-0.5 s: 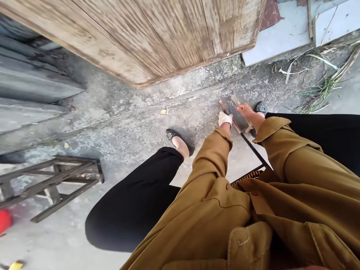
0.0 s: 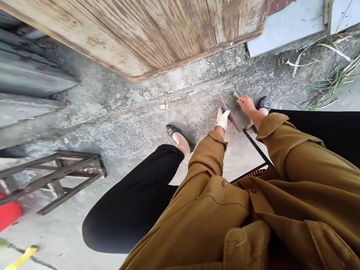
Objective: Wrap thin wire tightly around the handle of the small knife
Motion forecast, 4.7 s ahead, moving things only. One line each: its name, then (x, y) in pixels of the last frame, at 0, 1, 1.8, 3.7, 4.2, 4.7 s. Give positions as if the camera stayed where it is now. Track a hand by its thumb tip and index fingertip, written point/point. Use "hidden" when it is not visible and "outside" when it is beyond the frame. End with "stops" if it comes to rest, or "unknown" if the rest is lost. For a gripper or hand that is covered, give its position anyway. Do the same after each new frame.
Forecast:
reddish-brown rod: (229, 114) (216, 109) (207, 101) (178, 97) (213, 139) (239, 171)
coil of thin wire: (225, 109) (214, 102) (208, 87) (196, 88) (185, 140) (205, 130)
small curved knife: (243, 107) (236, 147) stops
left hand: (230, 110)/(227, 106) (219, 106)/(216, 96) (221, 98)/(200, 77) (186, 95)/(195, 76) unknown
right hand: (239, 101)/(236, 103) (227, 84)/(224, 88) (227, 23)/(235, 61) (220, 47)/(237, 62) (209, 111)/(216, 113) (204, 118)/(211, 121)

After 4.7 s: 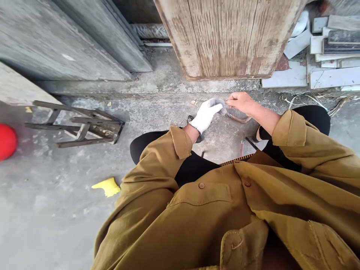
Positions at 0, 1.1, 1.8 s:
coil of thin wire: (223, 110) (226, 97) (230, 101)
left hand: (225, 108)/(225, 107) (230, 99)/(228, 89) (229, 106)/(233, 98)
right hand: (225, 103)/(229, 106) (231, 77)/(234, 93) (228, 86)/(219, 87)

